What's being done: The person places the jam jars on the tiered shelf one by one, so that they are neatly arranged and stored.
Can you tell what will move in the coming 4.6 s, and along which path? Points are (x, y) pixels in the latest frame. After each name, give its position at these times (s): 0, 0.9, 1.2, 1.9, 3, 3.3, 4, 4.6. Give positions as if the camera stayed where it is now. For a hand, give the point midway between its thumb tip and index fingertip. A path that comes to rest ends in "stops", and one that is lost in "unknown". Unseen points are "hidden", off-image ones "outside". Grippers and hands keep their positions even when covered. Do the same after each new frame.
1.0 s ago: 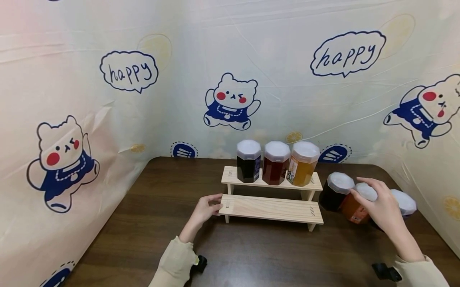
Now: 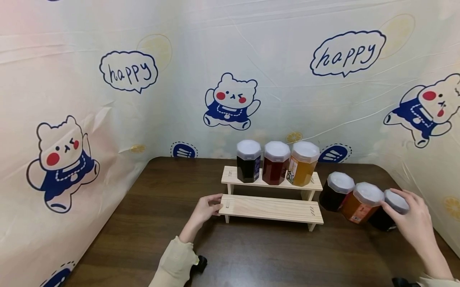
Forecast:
dark purple jam jar with white lid: (390, 210) (391, 211) (391, 210) (391, 211) (394, 219) (386, 216) (357, 209) (327, 202)
right hand: (383, 196) (389, 199) (389, 198) (389, 201) (392, 207) (383, 206) (351, 199) (321, 195)

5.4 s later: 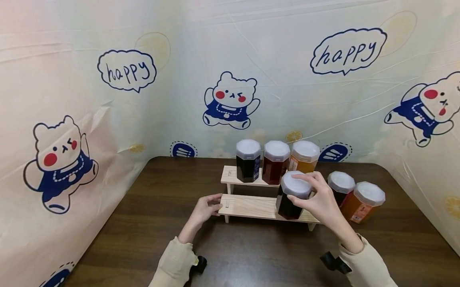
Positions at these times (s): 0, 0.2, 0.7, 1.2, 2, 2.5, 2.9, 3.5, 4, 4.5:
dark purple jam jar with white lid: (293, 196) (286, 195) (271, 194) (257, 194) (244, 194) stops
right hand: (286, 188) (278, 187) (262, 186) (246, 187) (233, 187) (231, 187) (231, 187) (239, 187) (254, 188) (277, 189)

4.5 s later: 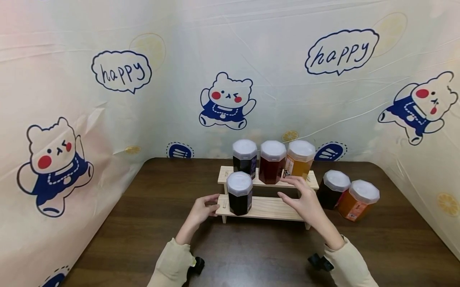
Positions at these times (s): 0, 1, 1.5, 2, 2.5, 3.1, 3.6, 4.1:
right hand: (274, 188) (317, 189) (331, 190) (342, 189) (351, 189) stops

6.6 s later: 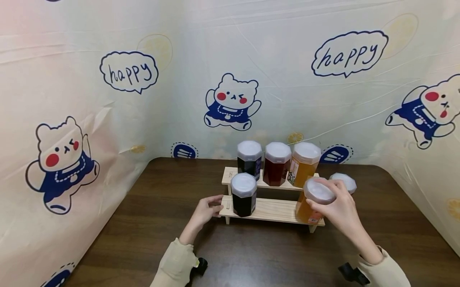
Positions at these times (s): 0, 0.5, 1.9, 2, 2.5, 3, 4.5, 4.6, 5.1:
orange jam jar with white lid: (314, 202) (302, 200) (279, 199) stops
right hand: (306, 192) (293, 191) (269, 190) (268, 189) (264, 189) (264, 188) (304, 191) (307, 190) (318, 189)

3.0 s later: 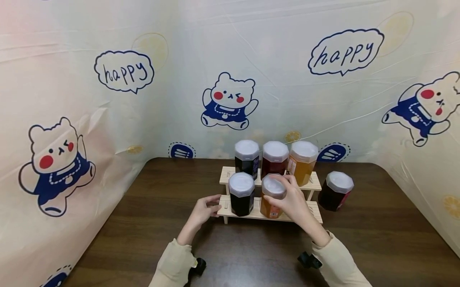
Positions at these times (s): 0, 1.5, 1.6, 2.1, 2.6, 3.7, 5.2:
right hand: (262, 188) (302, 190) (305, 189) (315, 187) (325, 183) (330, 180) (331, 182)

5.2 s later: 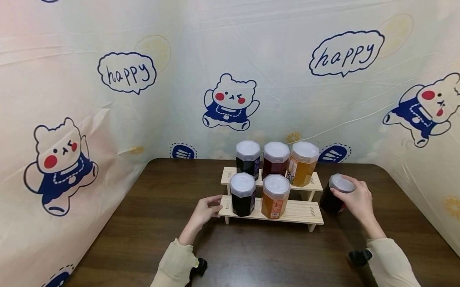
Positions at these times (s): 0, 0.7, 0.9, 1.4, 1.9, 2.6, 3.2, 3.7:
dark red jam jar with white lid: (336, 195) (340, 192) (340, 192) (334, 193) (325, 195) (313, 196) (303, 197) (302, 198)
right hand: (332, 183) (335, 181) (335, 181) (329, 182) (320, 183) (306, 185) (297, 187) (294, 187)

